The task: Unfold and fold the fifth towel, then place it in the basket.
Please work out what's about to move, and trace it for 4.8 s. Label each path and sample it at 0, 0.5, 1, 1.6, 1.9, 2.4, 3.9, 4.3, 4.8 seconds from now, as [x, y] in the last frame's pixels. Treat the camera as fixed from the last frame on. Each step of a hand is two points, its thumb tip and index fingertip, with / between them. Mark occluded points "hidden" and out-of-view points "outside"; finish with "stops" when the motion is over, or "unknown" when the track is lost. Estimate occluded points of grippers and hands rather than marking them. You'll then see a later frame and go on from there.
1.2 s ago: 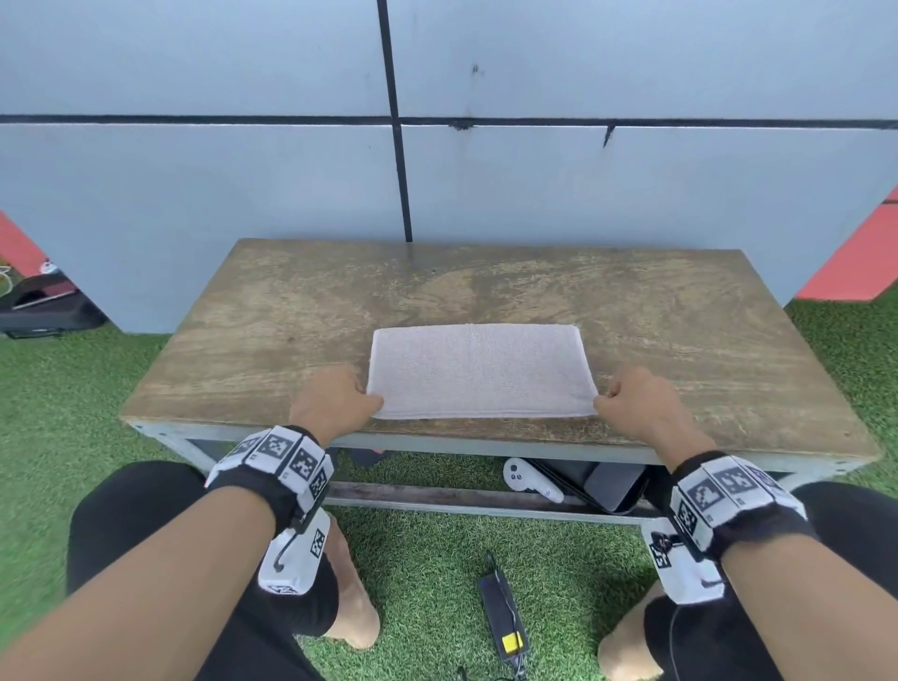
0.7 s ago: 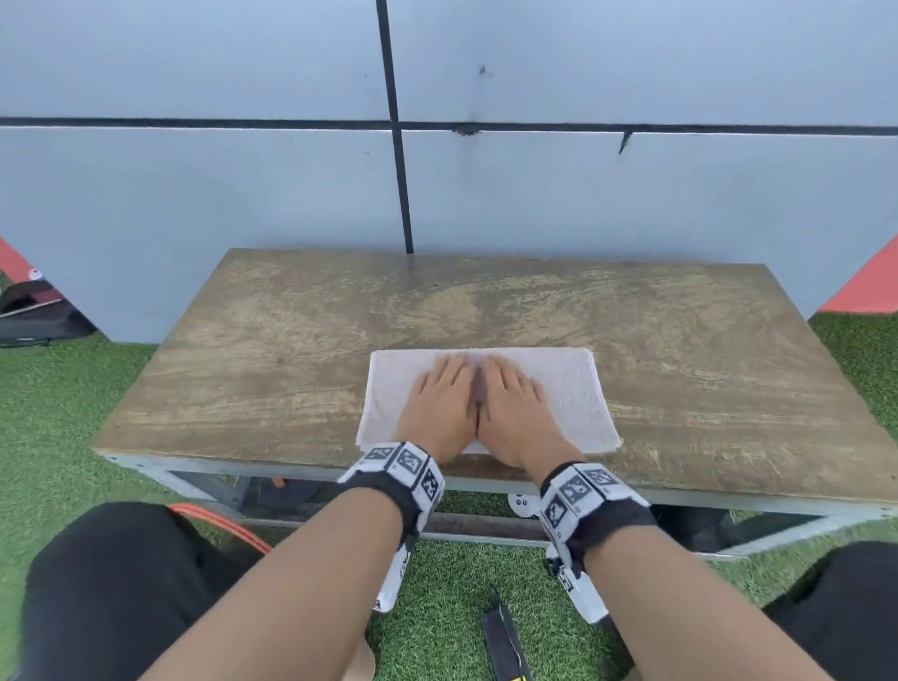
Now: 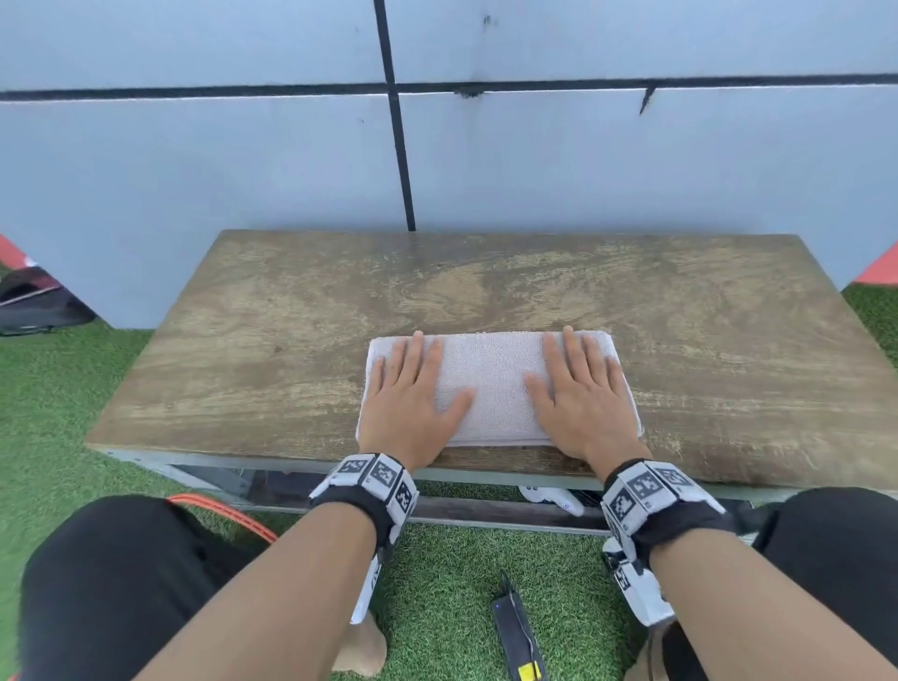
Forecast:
white towel with checkered stripe: [498, 389] [493, 396] [515, 413] [520, 413] [513, 410] [522, 409] [511, 412] stops
left hand: [468, 388]/[435, 339] [468, 390]/[423, 377] [400, 477]/[473, 420] [454, 454]/[469, 449] [420, 482]/[467, 441] [437, 478]/[477, 409] [454, 366]/[450, 385] [450, 353]/[444, 376] [452, 351]/[441, 370]
right hand: [533, 375]/[552, 334] [547, 402]/[548, 397] [579, 489]/[540, 417] [544, 487]/[536, 425] [552, 461]/[537, 422] [557, 451]/[541, 420] [555, 396]/[558, 415] [555, 384]/[570, 419] [553, 383]/[568, 411]

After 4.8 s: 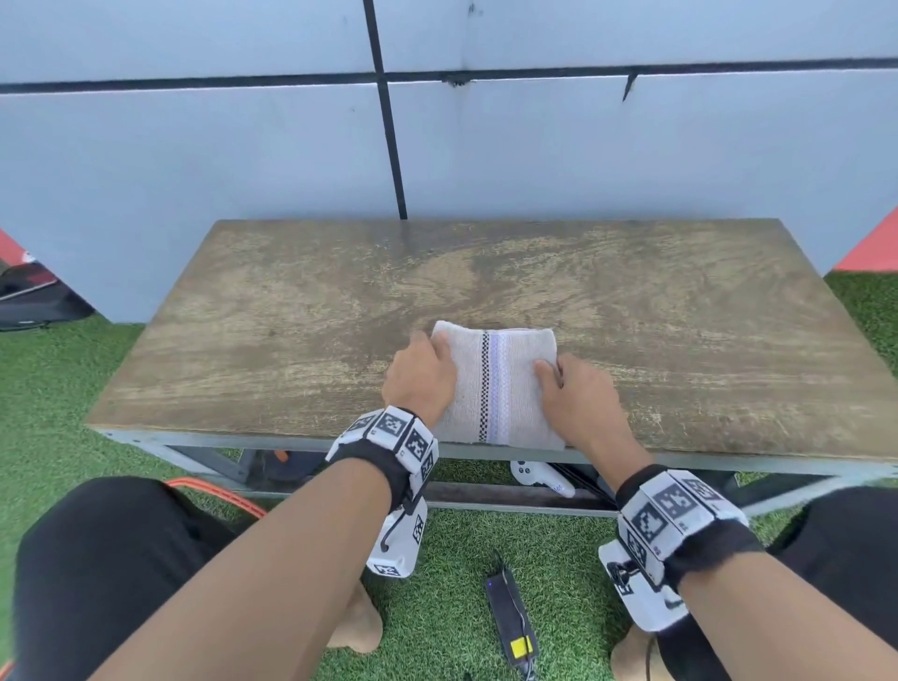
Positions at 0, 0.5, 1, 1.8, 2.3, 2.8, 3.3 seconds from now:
white towel with checkered stripe: [497, 386] [504, 382] [498, 384] [482, 382] [383, 372] outside [113, 601]
left hand: [441, 330]/[430, 350] [452, 324]/[454, 331] [501, 366]/[497, 330] [469, 380]/[418, 370] [377, 350]/[380, 337] outside [89, 620]/[72, 634]
right hand: [538, 360]/[553, 387] [551, 346]/[558, 355] [509, 363]/[502, 330] [516, 392]/[548, 387] [441, 373]/[443, 385] [40, 395]/[42, 389] [119, 565]/[131, 548]

